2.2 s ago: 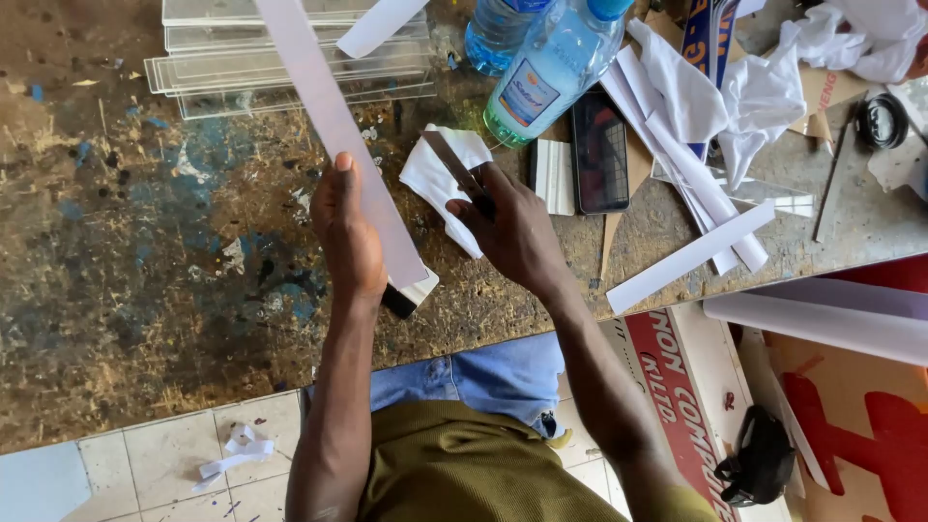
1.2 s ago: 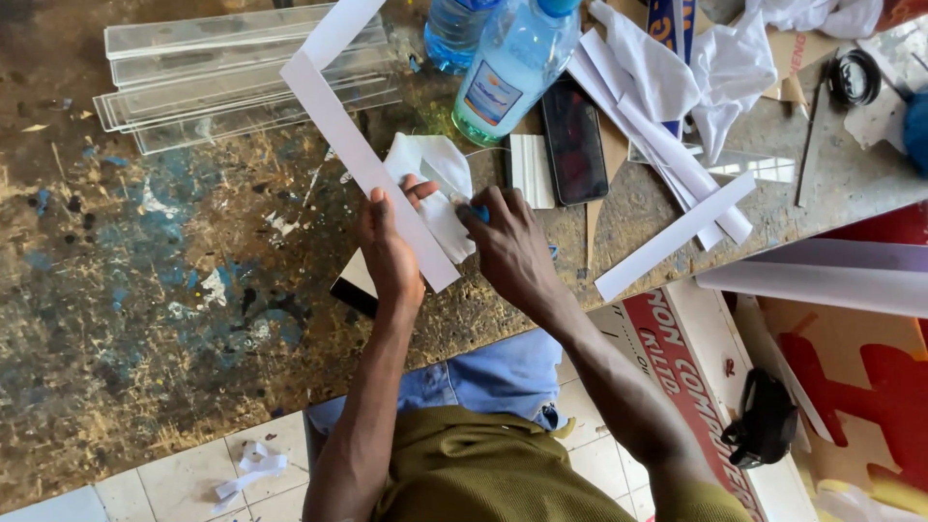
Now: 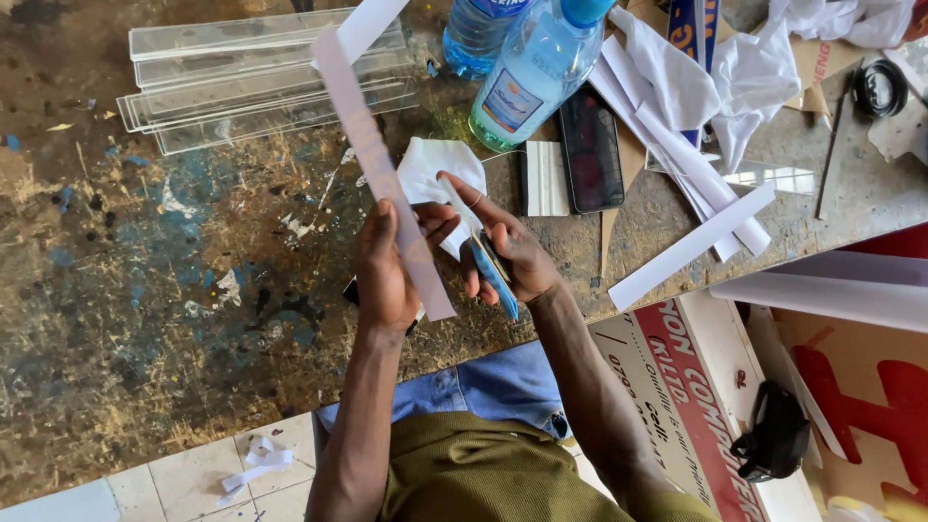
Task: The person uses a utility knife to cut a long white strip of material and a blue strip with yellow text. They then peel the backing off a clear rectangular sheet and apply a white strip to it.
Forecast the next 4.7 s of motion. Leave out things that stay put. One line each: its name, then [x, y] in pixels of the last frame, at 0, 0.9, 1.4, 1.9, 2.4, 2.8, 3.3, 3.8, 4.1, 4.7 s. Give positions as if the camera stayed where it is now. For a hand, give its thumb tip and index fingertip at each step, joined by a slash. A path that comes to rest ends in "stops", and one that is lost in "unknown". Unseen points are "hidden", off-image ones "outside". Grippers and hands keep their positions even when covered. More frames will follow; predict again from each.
blue sign strip with yellow text and white back: [383, 174] [414, 166] [457, 175] [420, 158] [386, 150] [359, 148] [348, 153] [299, 210] [290, 222] [286, 241]
blue utility knife: [483, 252] [473, 256] [473, 256] [501, 260] [515, 222] [503, 235] [531, 232] [521, 217] [513, 206] [471, 232]
left hand: [377, 201]/[415, 203] [412, 188]/[435, 197] [456, 206]/[467, 214] [424, 185]/[449, 180] [396, 176]/[422, 168] [361, 182]/[408, 162] [435, 246]/[394, 149] [470, 244]/[471, 269] [444, 222]/[448, 262] [381, 220]/[410, 257]
right hand: [500, 232]/[444, 178] [491, 265]/[461, 183] [492, 268]/[465, 193] [518, 270]/[476, 204] [483, 252]/[488, 239] [457, 267]/[478, 246] [481, 262]/[510, 240] [472, 258]/[493, 230] [476, 231]/[485, 219] [484, 227]/[453, 214]

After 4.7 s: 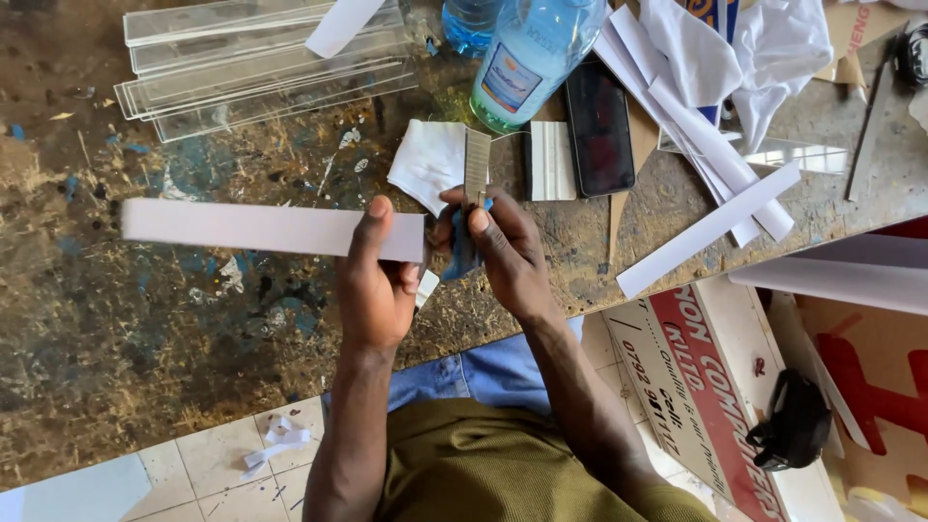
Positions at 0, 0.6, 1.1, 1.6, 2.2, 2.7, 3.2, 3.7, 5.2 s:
blue sign strip with yellow text and white back: [276, 229] [251, 270] [250, 276] [241, 271] [247, 268] [249, 263] [249, 276] [247, 277] [272, 224]
blue utility knife: [467, 218] [462, 252] [460, 245] [456, 242] [458, 252] [460, 275] [488, 241] [501, 242] [521, 234]
left hand: [373, 207]/[404, 244] [394, 213]/[424, 230] [407, 212]/[429, 224] [396, 205]/[419, 219] [396, 201]/[417, 216] [385, 195]/[401, 205] [425, 201]/[442, 222] [427, 205]/[441, 240] [465, 215]/[469, 236]
right hand: [480, 212]/[449, 198] [474, 218]/[444, 247] [473, 209]/[442, 245] [466, 207]/[433, 242] [464, 218]/[435, 253] [469, 248]/[444, 282] [471, 250]/[458, 234] [485, 242]/[464, 221] [513, 218]/[503, 225]

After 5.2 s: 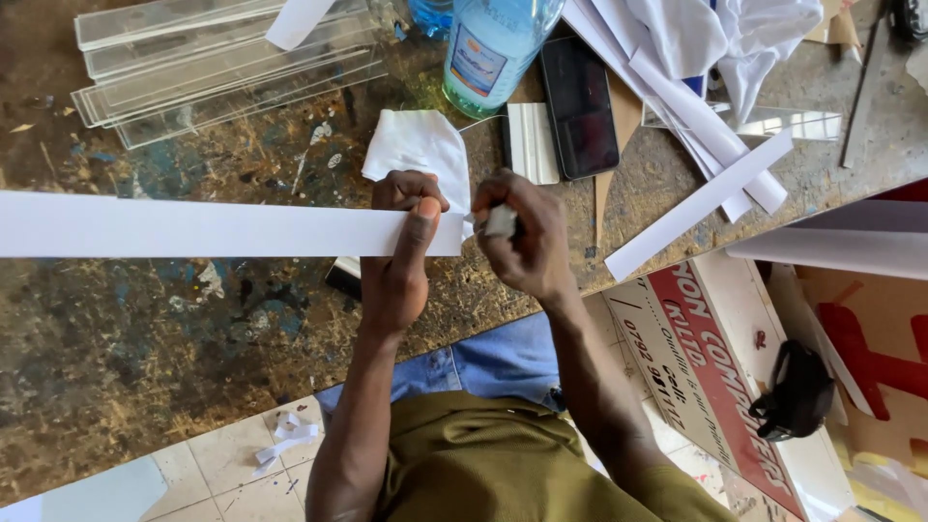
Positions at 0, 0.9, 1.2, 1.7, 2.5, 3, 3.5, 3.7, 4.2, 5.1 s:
blue sign strip with yellow text and white back: [225, 229] [374, 183] [371, 195] [309, 204] [337, 136] [322, 133] [325, 139] [358, 129] [393, 127] [354, 140]
blue utility knife: [493, 223] [575, 209] [571, 190] [395, 221] [432, 209] [442, 210] [421, 211] [420, 204] [440, 177] [419, 216]
left hand: [430, 207]/[439, 228] [340, 216]/[358, 173] [288, 214]/[311, 204] [337, 304]/[320, 269] [350, 234]/[368, 235] [345, 218]/[367, 230] [340, 206]/[370, 230] [366, 202]/[390, 239] [403, 211]/[422, 246] [363, 197]/[405, 226]
right hand: [483, 208]/[474, 215] [551, 181]/[553, 191] [546, 159]/[546, 167] [346, 201]/[329, 167] [374, 212]/[397, 150] [455, 226]/[421, 194] [431, 171]/[393, 217] [421, 158]/[400, 208] [432, 135]/[399, 189] [407, 169]/[380, 225]

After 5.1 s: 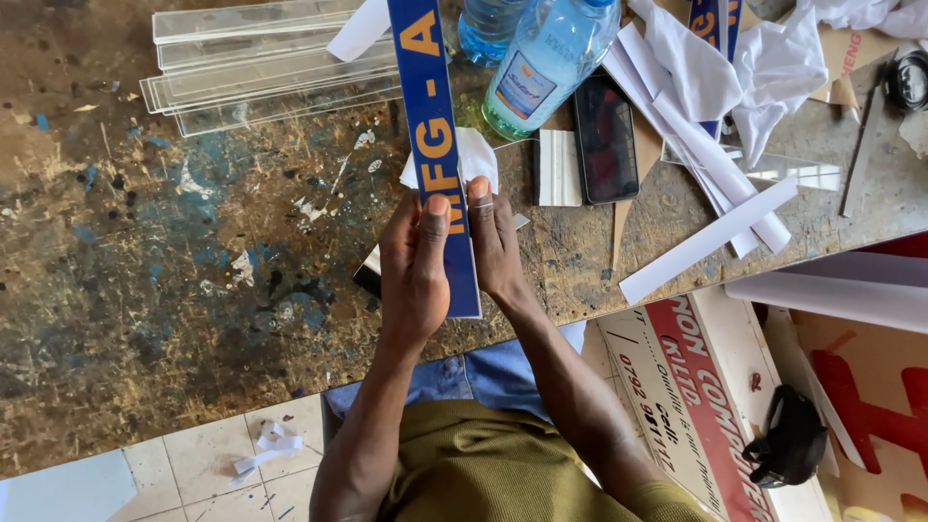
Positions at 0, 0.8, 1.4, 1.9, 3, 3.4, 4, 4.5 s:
blue sign strip with yellow text and white back: [434, 138] [420, 138] [409, 132] [395, 126] [442, 128] [423, 121] [440, 139] [390, 142]
blue utility knife: [468, 218] [459, 229] [456, 245] [453, 262] [466, 195] [455, 248] [487, 216] [508, 230]
left hand: [436, 189]/[465, 221] [415, 186]/[441, 212] [396, 175]/[428, 202] [388, 164]/[415, 202] [430, 158]/[455, 208] [406, 171]/[433, 193] [427, 168]/[441, 215] [387, 181]/[417, 202]
right hand: [466, 172]/[429, 224] [466, 200]/[436, 252] [466, 218]/[440, 265] [465, 237]/[440, 288] [475, 177]/[455, 216] [459, 243]/[454, 275] [448, 229]/[460, 203] [460, 232]/[462, 219]

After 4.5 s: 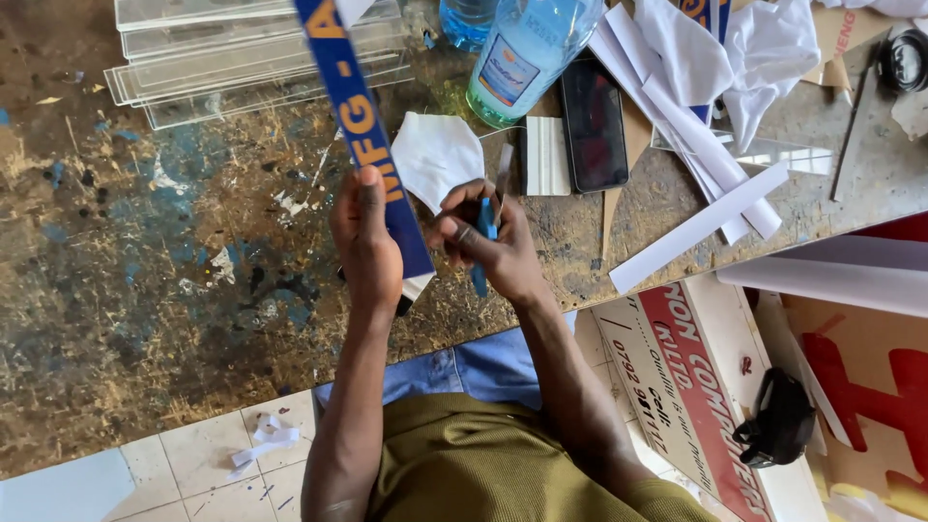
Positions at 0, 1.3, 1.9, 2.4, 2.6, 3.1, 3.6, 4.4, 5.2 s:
blue sign strip with yellow text and white back: [364, 130] [252, 167] [286, 263] [330, 276] [348, 277] stops
blue utility knife: [490, 220] [490, 211] [490, 228] [486, 229] [470, 233] [474, 255] [475, 251] [478, 254] [478, 259]
left hand: [362, 172]/[395, 193] [429, 258]/[435, 247] [420, 230]/[415, 228] [427, 232]/[437, 230] [437, 235]/[453, 238] [455, 261]/[471, 272] [457, 258]/[472, 272] [463, 257]/[472, 275] [463, 261]/[473, 280]
right hand: [441, 223]/[443, 210] [440, 222]/[438, 208] [442, 248]/[437, 220] [514, 215]/[460, 192] [487, 227]/[456, 215] [479, 237]/[463, 269] [480, 238]/[465, 271] stops

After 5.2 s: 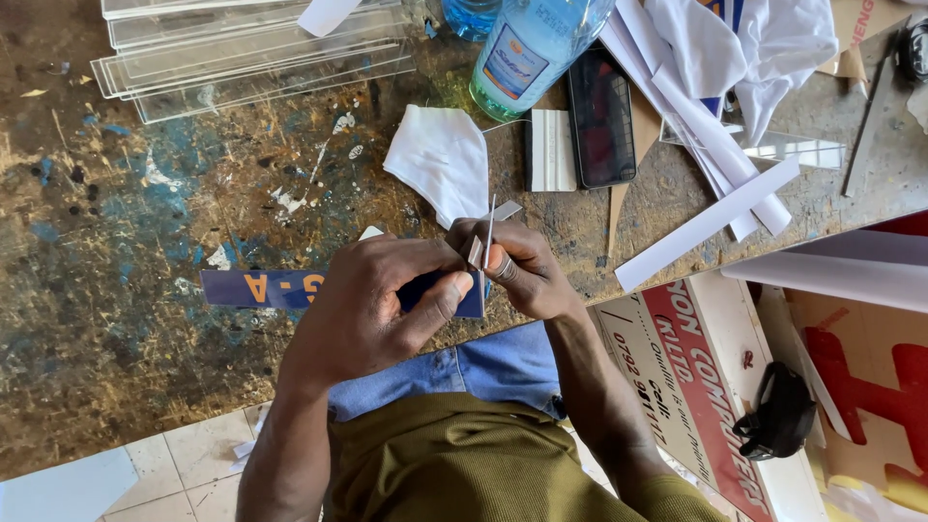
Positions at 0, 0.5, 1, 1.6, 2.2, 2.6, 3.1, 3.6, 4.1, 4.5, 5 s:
blue sign strip with yellow text and white back: [344, 291] [335, 291] [330, 290] [330, 291] [328, 291] [334, 292] [341, 293] [338, 293] [334, 290] [322, 278] [326, 286]
blue utility knife: [481, 264] [479, 266] [478, 260] [474, 257] [472, 256] [472, 258] [472, 260] [469, 264] [472, 276] [493, 270] [486, 239]
left hand: [468, 270]/[477, 288] [466, 271]/[473, 290] [459, 259]/[470, 268] [450, 262]/[464, 265] [450, 257]/[464, 260] [451, 255]/[462, 259] [451, 256]/[458, 263] [443, 248]/[448, 265] [430, 236]/[441, 255] [418, 218]/[423, 233] [429, 220]/[451, 204]
right hand: [489, 247]/[472, 280] [484, 252]/[462, 279] [485, 237]/[478, 276] [481, 227]/[473, 272] [481, 228]/[469, 274] [481, 229]/[465, 279] [480, 234]/[468, 279] [475, 242]/[463, 288] [476, 253]/[464, 296] [495, 241]/[474, 273] [473, 226]/[452, 222]

